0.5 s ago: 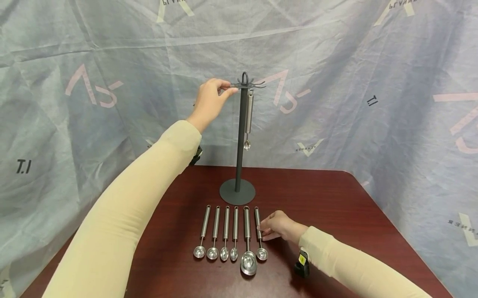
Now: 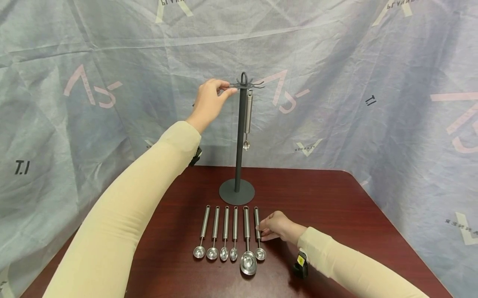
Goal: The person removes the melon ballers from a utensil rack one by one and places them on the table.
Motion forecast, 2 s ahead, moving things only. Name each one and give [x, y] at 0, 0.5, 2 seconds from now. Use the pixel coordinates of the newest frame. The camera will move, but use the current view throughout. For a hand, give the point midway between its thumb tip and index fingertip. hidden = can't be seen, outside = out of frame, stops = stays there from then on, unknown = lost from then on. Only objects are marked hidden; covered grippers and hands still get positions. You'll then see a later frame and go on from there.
right hand: [260, 228] [262, 217] [251, 116]

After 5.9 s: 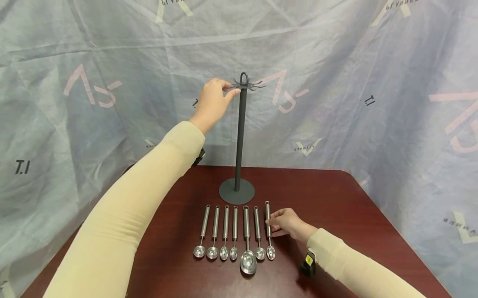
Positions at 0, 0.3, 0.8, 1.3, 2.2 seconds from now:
left hand: [239, 88] [238, 88] [239, 89] [238, 89] [228, 86]
right hand: [271, 221] [270, 223] [269, 224] [268, 223] [275, 204]

